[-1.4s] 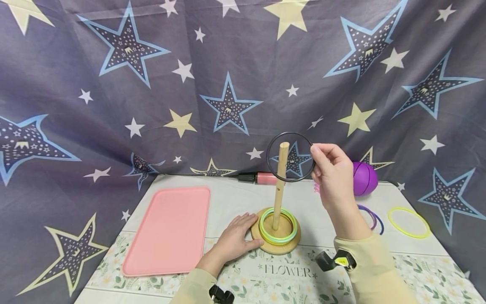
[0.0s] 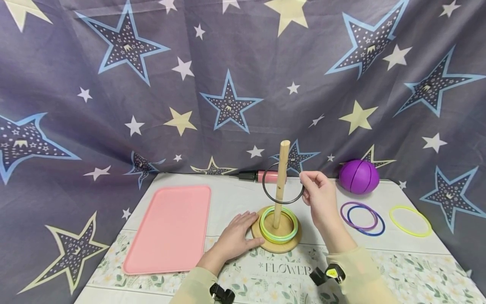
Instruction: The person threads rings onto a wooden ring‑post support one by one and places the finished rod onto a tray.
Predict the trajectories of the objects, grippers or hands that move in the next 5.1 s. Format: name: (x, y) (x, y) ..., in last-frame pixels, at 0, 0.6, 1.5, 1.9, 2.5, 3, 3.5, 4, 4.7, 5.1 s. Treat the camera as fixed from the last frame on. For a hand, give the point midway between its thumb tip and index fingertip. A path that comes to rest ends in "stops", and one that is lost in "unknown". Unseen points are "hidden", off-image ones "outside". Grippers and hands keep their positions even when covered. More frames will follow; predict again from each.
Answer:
black ring: (283, 183) (282, 199) (280, 215) (279, 219) stops
right hand: (296, 174) (292, 190) (288, 204) (286, 207) (287, 210) (287, 212) (287, 210) (294, 206) (320, 205) (334, 204)

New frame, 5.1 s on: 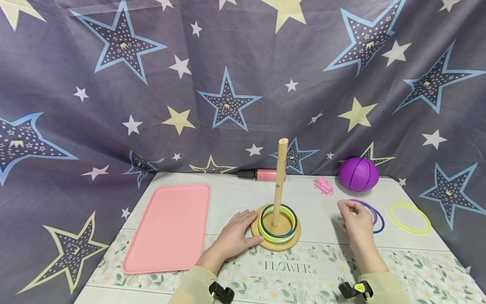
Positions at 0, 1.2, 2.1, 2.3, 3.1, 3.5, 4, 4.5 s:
right hand: (334, 202) (373, 209) (377, 212) (375, 213) (371, 215) (370, 217) stops

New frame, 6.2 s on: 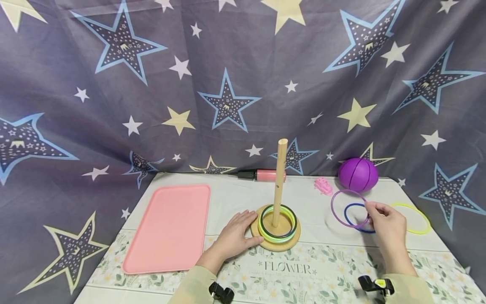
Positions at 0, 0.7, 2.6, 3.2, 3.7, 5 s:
purple ring: (351, 209) (334, 191) (299, 157) (289, 159) (286, 168) (283, 206)
right hand: (360, 203) (344, 184) (310, 147) (301, 149) (296, 159) (291, 196)

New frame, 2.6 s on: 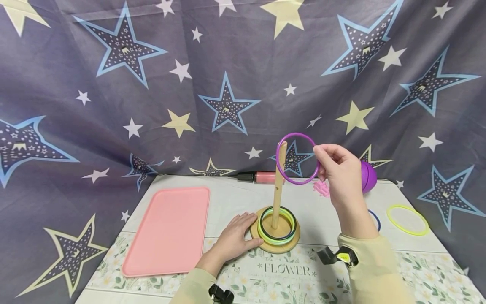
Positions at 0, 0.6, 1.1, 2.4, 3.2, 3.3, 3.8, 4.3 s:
purple ring: (298, 159) (289, 160) (285, 169) (282, 208) (278, 221) stops
right hand: (309, 149) (300, 151) (295, 161) (290, 198) (285, 210) stops

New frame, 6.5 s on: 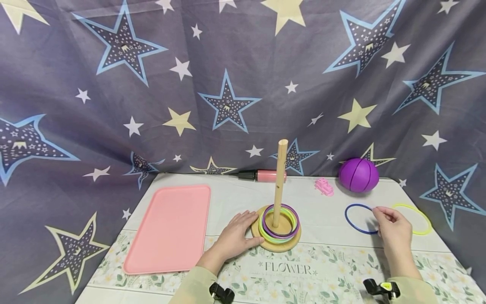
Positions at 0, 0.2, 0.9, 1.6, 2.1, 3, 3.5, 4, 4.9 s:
blue ring: (364, 219) (364, 219) (364, 219) (363, 218) (361, 221) (363, 223) (359, 221) (354, 216) (337, 205)
right hand: (368, 208) (372, 210) (378, 215) (373, 217) (373, 219) (373, 218) (370, 215) (364, 208) (347, 195)

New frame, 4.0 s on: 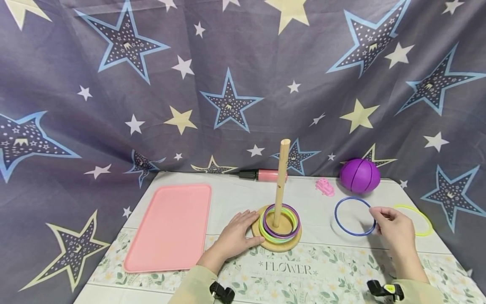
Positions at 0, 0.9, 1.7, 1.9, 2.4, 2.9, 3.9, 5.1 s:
blue ring: (355, 216) (339, 206) (325, 189) (317, 182) (303, 169) (295, 159) (290, 170) (288, 202)
right hand: (365, 209) (349, 196) (333, 177) (327, 170) (314, 157) (307, 148) (300, 161) (296, 192)

